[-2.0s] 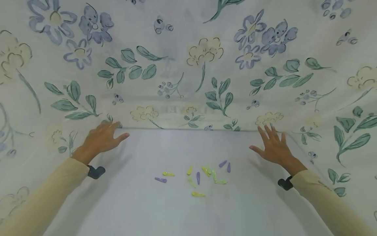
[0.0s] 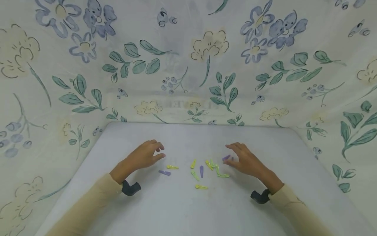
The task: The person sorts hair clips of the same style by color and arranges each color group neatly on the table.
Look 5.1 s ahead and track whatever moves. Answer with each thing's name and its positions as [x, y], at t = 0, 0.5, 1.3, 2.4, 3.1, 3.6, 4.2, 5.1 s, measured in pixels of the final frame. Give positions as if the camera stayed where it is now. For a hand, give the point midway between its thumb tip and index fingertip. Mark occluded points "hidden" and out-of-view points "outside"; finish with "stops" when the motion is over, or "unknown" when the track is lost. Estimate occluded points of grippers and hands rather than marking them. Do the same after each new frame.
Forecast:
light green hair clip: [195, 176] [195, 176] [195, 176] [196, 177] [189, 172] [166, 153] stops
left hand: [160, 155] [183, 168] [193, 177] [193, 178] [187, 173] [163, 155] stops
right hand: [221, 156] [215, 167] [213, 171] [213, 171] [214, 169] stops

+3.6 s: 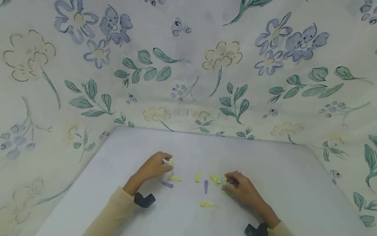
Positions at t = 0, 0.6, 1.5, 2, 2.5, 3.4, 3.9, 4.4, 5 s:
light green hair clip: [224, 180] [224, 180] [224, 180] [223, 179] [224, 179] [211, 163] [188, 155] [176, 155] [173, 157]
right hand: [220, 183] [219, 182] [220, 181] [220, 181] [221, 180] [207, 166] [183, 157] [171, 156] [170, 159]

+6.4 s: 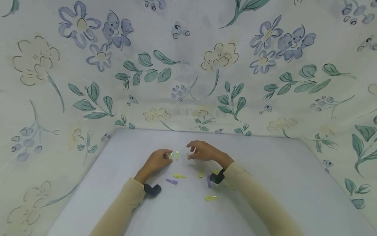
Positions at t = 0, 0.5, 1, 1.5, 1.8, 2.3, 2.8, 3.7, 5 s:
light green hair clip: [230, 187] [230, 187] [230, 185] [230, 186] [232, 186] [232, 186] [231, 184] [228, 184] [215, 162]
right hand: [184, 154] [213, 163] [227, 188] [228, 184] [229, 185] [228, 187] [226, 189] [224, 187] [210, 165]

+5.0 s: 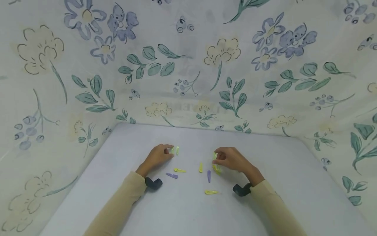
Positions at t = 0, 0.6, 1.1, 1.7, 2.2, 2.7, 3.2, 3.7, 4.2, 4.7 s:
light green hair clip: [215, 157] [200, 148] [189, 144] [181, 150] stops
right hand: [210, 159] [195, 151] [182, 146] [177, 151] [177, 153] [177, 152] [187, 148] [211, 156] [218, 168] [221, 173]

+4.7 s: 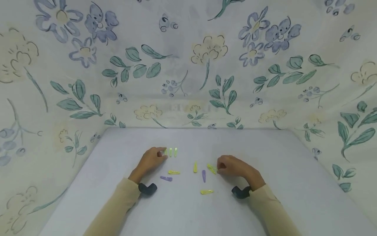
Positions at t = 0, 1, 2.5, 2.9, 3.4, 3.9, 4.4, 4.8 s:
light green hair clip: [214, 169] [214, 169] [216, 163] [213, 159] [206, 162] [195, 157] [185, 151] [180, 152]
right hand: [215, 172] [211, 170] [212, 165] [209, 162] [201, 165] [191, 159] [180, 153] [175, 154]

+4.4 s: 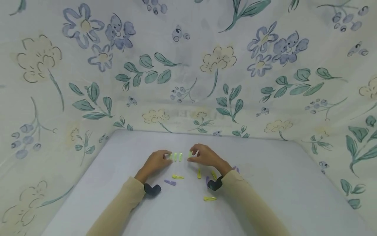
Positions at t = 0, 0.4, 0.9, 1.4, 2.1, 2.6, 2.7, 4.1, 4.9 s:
left hand: [168, 158] [168, 157] [168, 157] [168, 157] [167, 157] [167, 156] [168, 156] [177, 176] [179, 181]
right hand: [185, 157] [181, 158] [179, 159] [180, 159] [180, 159] [186, 157] [190, 157] [211, 176] [211, 176]

